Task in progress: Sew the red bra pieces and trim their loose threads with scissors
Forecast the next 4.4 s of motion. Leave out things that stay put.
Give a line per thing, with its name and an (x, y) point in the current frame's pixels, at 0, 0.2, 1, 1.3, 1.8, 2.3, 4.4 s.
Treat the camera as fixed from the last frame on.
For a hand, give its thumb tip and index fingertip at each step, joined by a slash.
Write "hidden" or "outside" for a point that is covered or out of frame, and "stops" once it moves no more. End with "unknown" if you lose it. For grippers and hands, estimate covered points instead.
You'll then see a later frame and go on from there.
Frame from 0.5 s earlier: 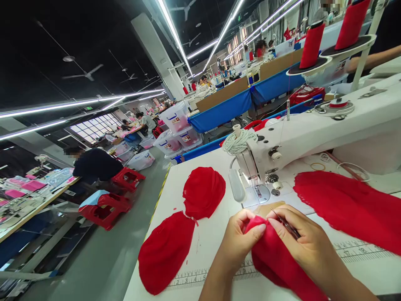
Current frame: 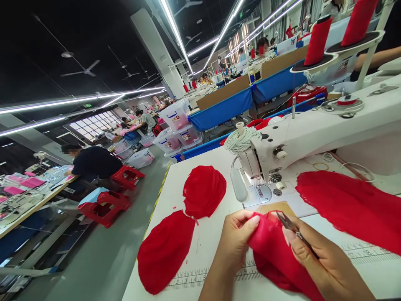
metal thread snips: (296, 232) (285, 236) (281, 232) (294, 221) (282, 233) (281, 233) (338, 235)
left hand: (263, 217)/(265, 224) (263, 217)/(266, 223) (263, 218)/(264, 224) (264, 219)/(263, 229) (265, 219)/(264, 225) (264, 219)/(264, 225) (266, 228)/(266, 234)
right hand: (287, 228)/(275, 215) (280, 232)/(269, 224) (276, 229)/(268, 224) (285, 220)/(279, 219) (276, 230)/(268, 229) (276, 229)/(270, 229) (301, 222)/(295, 217)

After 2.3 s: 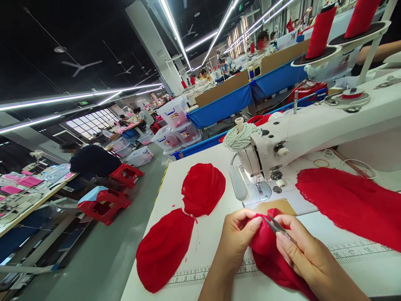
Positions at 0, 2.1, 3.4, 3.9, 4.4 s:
red lace and mesh bra piece: (271, 253) (280, 259) (284, 275) (285, 269) (289, 270)
metal thread snips: (282, 232) (341, 235) (291, 231) (299, 230) (307, 236)
left hand: (264, 217)/(264, 223) (266, 227)/(267, 232) (269, 226)/(266, 233) (248, 224)/(255, 237) (258, 229)/(261, 226)
right hand: (276, 228)/(270, 228) (303, 221)/(296, 216) (273, 225)/(264, 223) (277, 223)/(276, 231) (284, 225)/(280, 229)

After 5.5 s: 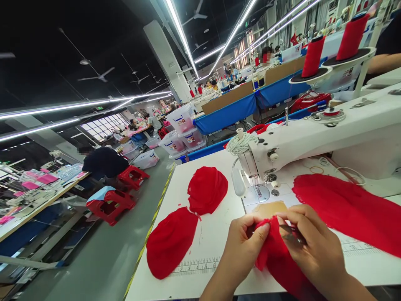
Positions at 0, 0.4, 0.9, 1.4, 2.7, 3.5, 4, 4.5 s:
metal thread snips: (294, 232) (299, 220) (293, 216) (292, 215) (290, 219) (290, 218) (298, 219) (310, 218)
left hand: (273, 223)/(272, 234) (272, 224)/(273, 235) (270, 225)/(272, 235) (269, 224)/(271, 234) (268, 227)/(272, 231) (250, 217)/(258, 219) (248, 222)/(257, 205) (263, 214)/(258, 223)
right hand: (283, 223)/(277, 221) (275, 214)/(278, 221) (278, 210)/(280, 222) (275, 211)/(278, 223) (273, 214)/(280, 226) (268, 216)/(273, 226) (279, 212)/(274, 214) (288, 219)/(289, 220)

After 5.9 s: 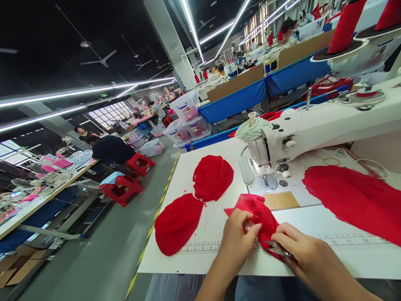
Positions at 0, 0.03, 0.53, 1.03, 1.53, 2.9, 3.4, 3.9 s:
red lace and mesh bra piece: (262, 221) (263, 222) (272, 234) (285, 242) (293, 238) (287, 233) (280, 244) (277, 287)
metal thread snips: (280, 250) (280, 250) (304, 240) (309, 226) (315, 213) (341, 225) hidden hidden
left hand: (257, 224)/(255, 222) (259, 225)/(255, 226) (272, 228)/(267, 228) (266, 222)/(264, 202) (269, 208)/(265, 215) (246, 203)/(240, 201) (265, 223)/(259, 239) (286, 297)/(288, 288)
right hand: (289, 250)/(275, 251) (290, 251)/(275, 251) (284, 232)/(280, 238) (286, 221)/(283, 234) (293, 206)/(285, 208) (312, 215)/(306, 221) unknown

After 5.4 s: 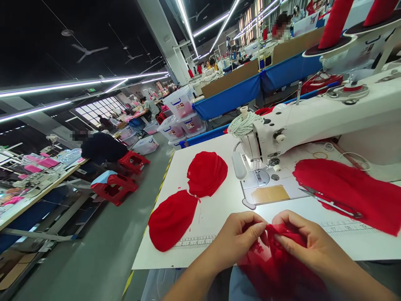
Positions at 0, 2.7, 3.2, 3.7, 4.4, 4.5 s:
red lace and mesh bra piece: (276, 263) outside (270, 224) (271, 224) (267, 222) (267, 223)
metal thread snips: (332, 204) (332, 204) (332, 204) (307, 197) (275, 188) (266, 192)
left hand: (272, 224)/(267, 236) (293, 285)/(287, 296) (235, 194)/(235, 196) (246, 188)/(254, 189) (251, 190)/(254, 193) (250, 187)/(253, 191)
right hand: (272, 232)/(280, 240) outside (282, 192)/(270, 186) unknown

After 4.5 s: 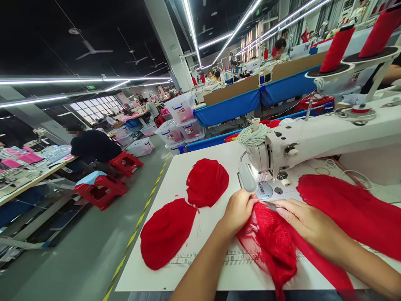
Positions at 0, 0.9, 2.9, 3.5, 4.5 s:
red lace and mesh bra piece: (274, 241) (270, 239) (268, 237) (277, 256) (301, 280)
metal thread snips: (274, 207) (268, 196) (327, 205) (358, 214) (358, 214)
left hand: (254, 199)/(257, 204) (250, 196)/(254, 197) (230, 258)/(237, 265) (263, 221)/(255, 222) (271, 240)/(271, 237)
right hand: (279, 206)/(268, 206) (272, 199)/(273, 208) (311, 209)/(303, 200) (263, 234)/(254, 211) (277, 241)/(286, 240)

